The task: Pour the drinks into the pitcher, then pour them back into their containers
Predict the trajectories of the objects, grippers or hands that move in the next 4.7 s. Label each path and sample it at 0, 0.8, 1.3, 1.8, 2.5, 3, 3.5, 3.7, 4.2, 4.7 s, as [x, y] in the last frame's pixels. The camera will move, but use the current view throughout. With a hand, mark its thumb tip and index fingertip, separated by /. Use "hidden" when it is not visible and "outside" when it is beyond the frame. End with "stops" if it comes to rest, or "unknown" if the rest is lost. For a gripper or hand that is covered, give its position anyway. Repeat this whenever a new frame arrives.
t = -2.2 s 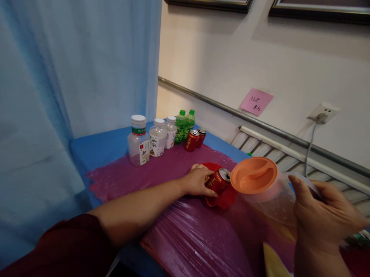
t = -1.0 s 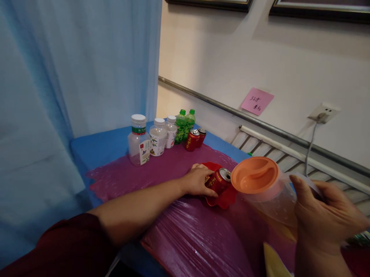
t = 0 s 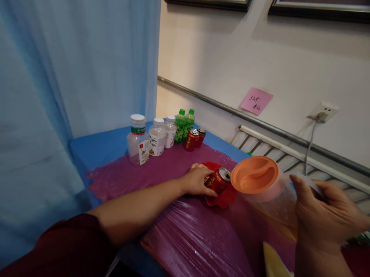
clear pitcher with orange lid: [269, 194] [268, 194] [268, 194] [268, 194] [264, 193] [267, 187] [267, 184] stops
red drink can: [219, 180] [218, 180] [219, 180] [219, 180] [218, 180] [219, 177] [222, 170] [224, 168] [228, 168] [233, 173]
left hand: [217, 200]/[215, 180] [217, 199]/[214, 180] [217, 199]/[214, 181] [218, 199]/[214, 181] [217, 197]/[213, 180] [215, 195]/[214, 176] [215, 186]/[213, 166] [216, 183]/[213, 165] [218, 182]/[215, 164] [218, 183]/[218, 165]
right hand: [290, 175]/[302, 186] [289, 174]/[301, 185] [290, 175]/[301, 185] [290, 175]/[300, 184] [291, 172]/[295, 183] [309, 176]/[300, 189] unknown

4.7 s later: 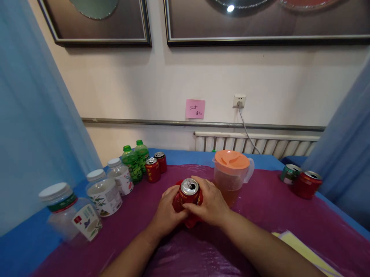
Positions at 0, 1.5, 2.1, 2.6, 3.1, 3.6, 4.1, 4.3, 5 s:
red drink can: [189, 196] [320, 193] [323, 200] stops
red drink can: [153, 170] [153, 170] [153, 170] [149, 174] [149, 170] [185, 196] [192, 200] stops
left hand: [192, 207]/[187, 188] [177, 186]/[177, 180] [176, 193]/[178, 186] unknown
right hand: [187, 205]/[189, 178] [313, 187]/[332, 185] [229, 227]/[225, 208] [142, 172]/[153, 162] [147, 174]/[148, 162] [182, 202]/[180, 178] [187, 217]/[198, 186] [190, 212]/[200, 187] [194, 212]/[200, 186]

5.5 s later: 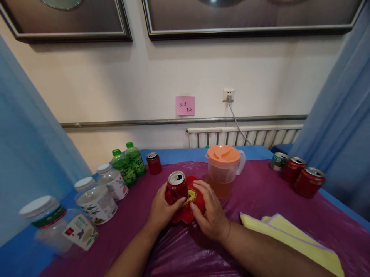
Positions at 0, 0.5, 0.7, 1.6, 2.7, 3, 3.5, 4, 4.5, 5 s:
clear pitcher with orange lid: [223, 171] [223, 171] [223, 171] hidden [222, 172] [219, 178] [218, 182] stops
red drink can: [178, 187] [178, 187] [178, 187] [179, 189] [183, 193] [186, 195] stops
left hand: [184, 197]/[175, 184] [185, 196]/[178, 185] [186, 196]/[177, 184] [184, 199]/[178, 184] [189, 207]/[183, 189] [191, 210]/[185, 197] [192, 215]/[185, 198] stops
right hand: [194, 205]/[194, 186] [189, 218]/[180, 203] [203, 208]/[193, 194] unknown

